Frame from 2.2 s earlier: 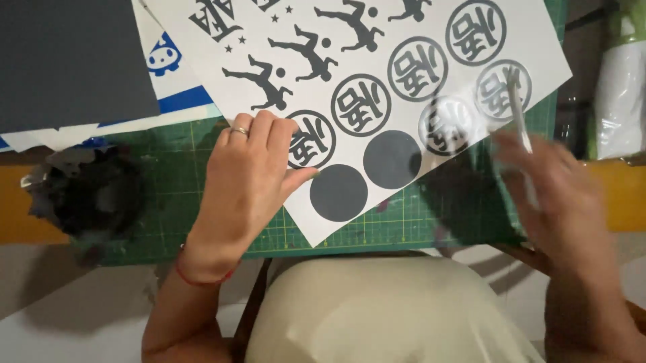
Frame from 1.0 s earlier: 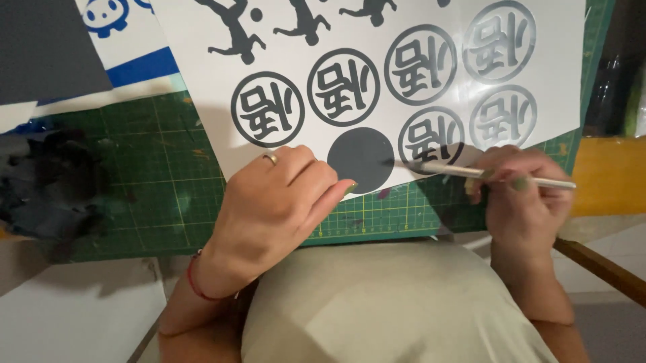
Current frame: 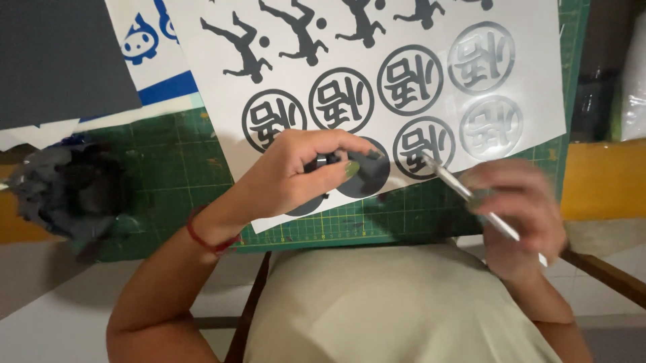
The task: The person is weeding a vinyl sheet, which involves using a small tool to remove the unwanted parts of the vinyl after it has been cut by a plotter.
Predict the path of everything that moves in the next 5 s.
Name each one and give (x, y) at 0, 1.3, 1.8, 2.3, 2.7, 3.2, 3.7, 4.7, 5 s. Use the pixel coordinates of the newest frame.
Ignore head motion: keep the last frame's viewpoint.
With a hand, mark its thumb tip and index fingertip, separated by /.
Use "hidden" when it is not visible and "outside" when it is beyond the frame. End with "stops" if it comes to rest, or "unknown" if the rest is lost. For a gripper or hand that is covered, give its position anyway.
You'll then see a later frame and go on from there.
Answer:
silver craft knife: (482, 207) (470, 181) (482, 184) (517, 225) (474, 186) (467, 184) (464, 185) (455, 182) (456, 170)
small wad of peeled dark vinyl: (321, 162) (350, 195) (361, 171) (317, 175) hidden hidden hidden hidden hidden
left hand: (348, 167)/(374, 158) (330, 174)/(393, 137) (312, 177)/(374, 125) (351, 176)/(359, 168) (348, 162)/(350, 182) (327, 164)/(370, 173) (323, 163)/(371, 172) (330, 163)/(370, 172) (328, 171)/(359, 169)
right hand: (526, 241)/(476, 208) (436, 177)/(420, 181) (408, 157)/(388, 157) (625, 240)/(521, 218) (494, 163)/(480, 189) (478, 163)/(468, 184) (471, 168)/(462, 183) (469, 181)/(454, 187) (483, 169)/(454, 173)

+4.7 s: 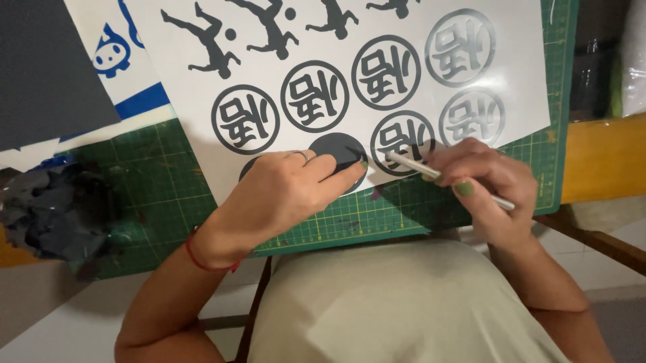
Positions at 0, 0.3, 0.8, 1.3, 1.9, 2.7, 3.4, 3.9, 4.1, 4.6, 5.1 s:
silver craft knife: (444, 178) (445, 166) (442, 157) (440, 160) (422, 170) (410, 181) (407, 186) (407, 187) (408, 186) (399, 174) (410, 179)
small wad of peeled dark vinyl: hidden hidden hidden hidden hidden (275, 194) (291, 177) (275, 155) (253, 163) (242, 187) hidden
left hand: (312, 159)/(354, 168) (311, 167)/(344, 165) (293, 165)/(321, 166) (270, 169)/(298, 171) (258, 160)/(282, 168) (283, 192)/(265, 190) (305, 183)/(270, 185) (287, 165)/(251, 178) (255, 162)/(232, 178) (229, 187)/(259, 182) (271, 150)/(263, 165)
right hand: (459, 177)/(443, 183) (473, 165)/(443, 168) (477, 153)/(450, 158) (464, 166)/(446, 166) (429, 152)/(423, 171) (412, 162)/(405, 175) (410, 166)/(404, 184) (410, 167)/(403, 184) (409, 167)/(404, 185) (408, 165)/(401, 171) (427, 165)/(414, 180)

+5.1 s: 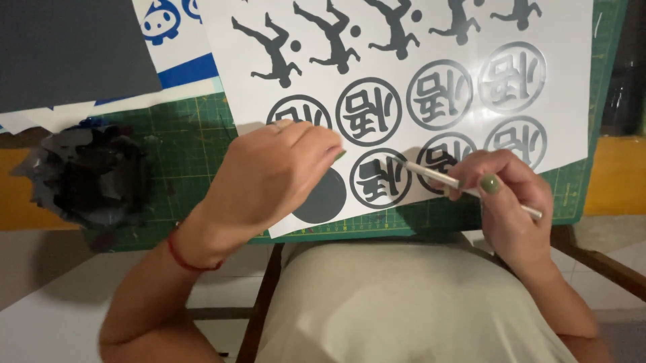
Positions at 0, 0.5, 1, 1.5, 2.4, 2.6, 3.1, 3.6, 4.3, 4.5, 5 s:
silver craft knife: (464, 187) (456, 183) (448, 182) (447, 183) (454, 189) (452, 189) (450, 188) (447, 189) (476, 188) (474, 190) (472, 191)
small wad of peeled dark vinyl: hidden hidden hidden hidden hidden hidden (347, 186) (347, 183) (349, 179) (343, 171) (331, 167)
left hand: (333, 147)/(323, 160) (341, 133)/(347, 139) (338, 133)/(314, 162) (308, 134)/(324, 165) (336, 147)/(335, 175) (356, 163)/(343, 169) (353, 168)/(342, 173) (348, 155)/(344, 174) (373, 178)/(371, 167) (359, 167)/(369, 161) (362, 163)/(355, 160)
right hand: (485, 175)/(467, 188) (484, 158)/(473, 188) (470, 159)/(459, 183) (466, 159)/(455, 183) (475, 161)/(464, 192) (467, 162)/(457, 191) (461, 162)/(452, 190) (459, 162)/(450, 191) (503, 159)/(487, 195) (492, 161)/(479, 196) (490, 163)/(478, 195)

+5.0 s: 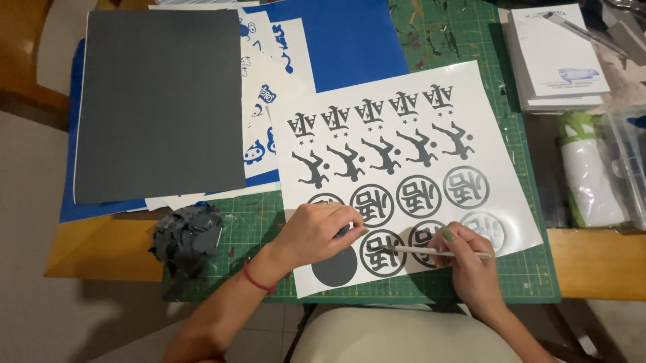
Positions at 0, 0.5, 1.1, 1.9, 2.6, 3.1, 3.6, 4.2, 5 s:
small wad of peeled dark vinyl: (344, 230) (343, 230) (341, 231) (341, 228) (238, 243) (148, 215) hidden hidden hidden
large crumpled ball of dark vinyl scraps: (188, 239) (188, 239) (188, 239) (188, 239) (188, 239) (188, 239) (201, 226) (207, 225) (202, 231)
left hand: (362, 228)/(358, 226) (355, 223)/(359, 222) (360, 223)/(364, 220) (365, 231)/(356, 221) (256, 209)/(266, 220) (155, 216)/(168, 189) (192, 228)/(188, 196) (198, 230)/(195, 193) (220, 240)/(175, 178)

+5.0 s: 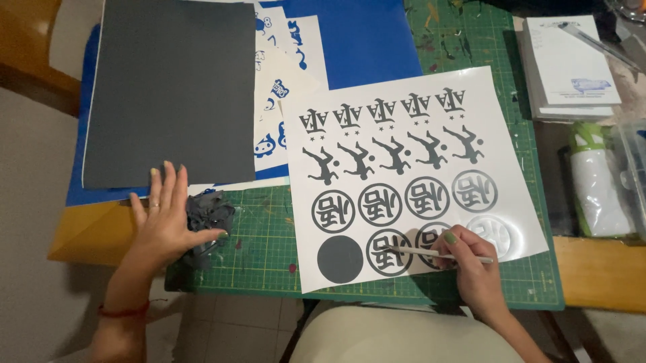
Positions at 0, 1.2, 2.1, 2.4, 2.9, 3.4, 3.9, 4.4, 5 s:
left hand: (225, 233)/(183, 169) (201, 209)/(201, 207) (186, 202)/(194, 198) (183, 210)/(190, 191) (153, 191)/(177, 189) (160, 196)/(162, 192) (180, 202)/(191, 198) (164, 191)/(183, 192) (169, 200)/(178, 193)

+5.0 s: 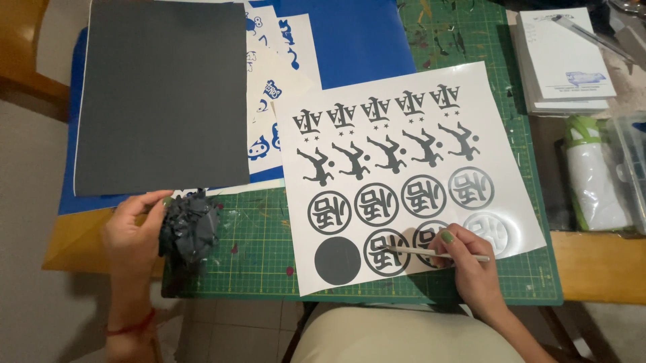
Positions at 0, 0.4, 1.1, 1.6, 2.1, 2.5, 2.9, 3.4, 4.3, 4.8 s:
left hand: (161, 205)/(170, 197) (153, 205)/(164, 193) (146, 199)/(155, 192) (126, 202)/(136, 202) (214, 267)/(208, 266) (264, 266)/(268, 250) (256, 268)/(258, 255) (201, 240)/(200, 237) (198, 244)/(199, 251) (230, 246)/(230, 240)

